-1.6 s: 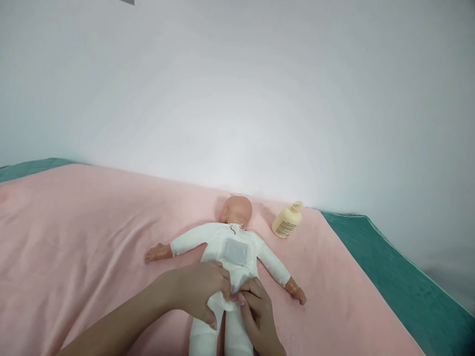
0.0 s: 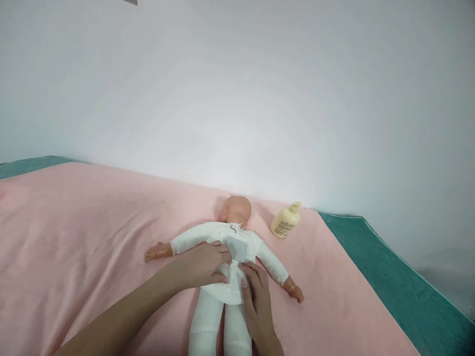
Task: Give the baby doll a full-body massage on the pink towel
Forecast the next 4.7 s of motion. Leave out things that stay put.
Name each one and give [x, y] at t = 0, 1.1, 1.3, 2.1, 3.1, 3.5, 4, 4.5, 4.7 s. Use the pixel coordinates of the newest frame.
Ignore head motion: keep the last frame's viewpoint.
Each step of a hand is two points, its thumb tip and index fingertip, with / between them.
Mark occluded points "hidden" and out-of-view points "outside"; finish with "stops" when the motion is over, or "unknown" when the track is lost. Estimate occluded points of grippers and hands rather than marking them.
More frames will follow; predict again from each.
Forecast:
right hand: [244, 279]/[239, 267] [241, 235]/[236, 242] [241, 237]/[236, 241] [241, 239]/[237, 231] [261, 268]/[249, 264] [245, 291]/[234, 299] [247, 283]/[236, 282] [245, 278]/[235, 276] [247, 278]/[238, 273]

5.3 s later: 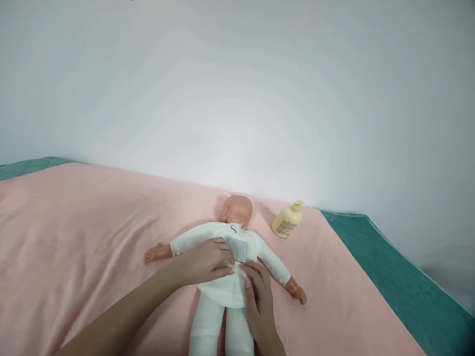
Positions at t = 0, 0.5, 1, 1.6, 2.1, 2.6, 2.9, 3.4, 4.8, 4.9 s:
left hand: [233, 270]/[235, 270] [235, 255]/[235, 258] [231, 249]/[233, 239] [231, 249]/[234, 236] [231, 248]/[233, 232] [230, 249]/[234, 231] [233, 256]/[237, 246] unknown
right hand: [247, 279]/[240, 268] [252, 261]/[244, 258] [243, 237]/[237, 242] [241, 241]/[235, 238] [240, 242]/[236, 232] [249, 245]/[244, 236] [259, 265]/[248, 258] [247, 293]/[236, 304] [246, 277]/[238, 271] [245, 277]/[237, 272]

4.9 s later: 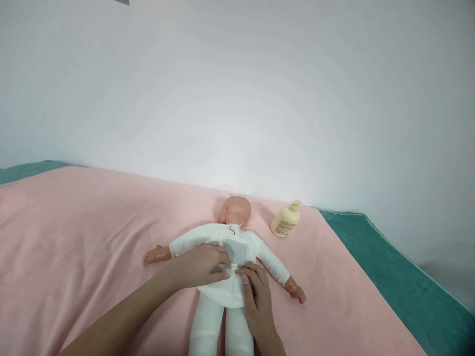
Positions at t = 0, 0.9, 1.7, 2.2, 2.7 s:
left hand: [227, 273]/[230, 273] [230, 253]/[231, 252] [229, 249]/[232, 238] [230, 249]/[233, 238] [229, 248]/[233, 232]
right hand: [244, 277]/[237, 272] [251, 256]/[243, 258] [242, 245]/[238, 239] [239, 245]/[234, 239] [239, 246]/[238, 232]

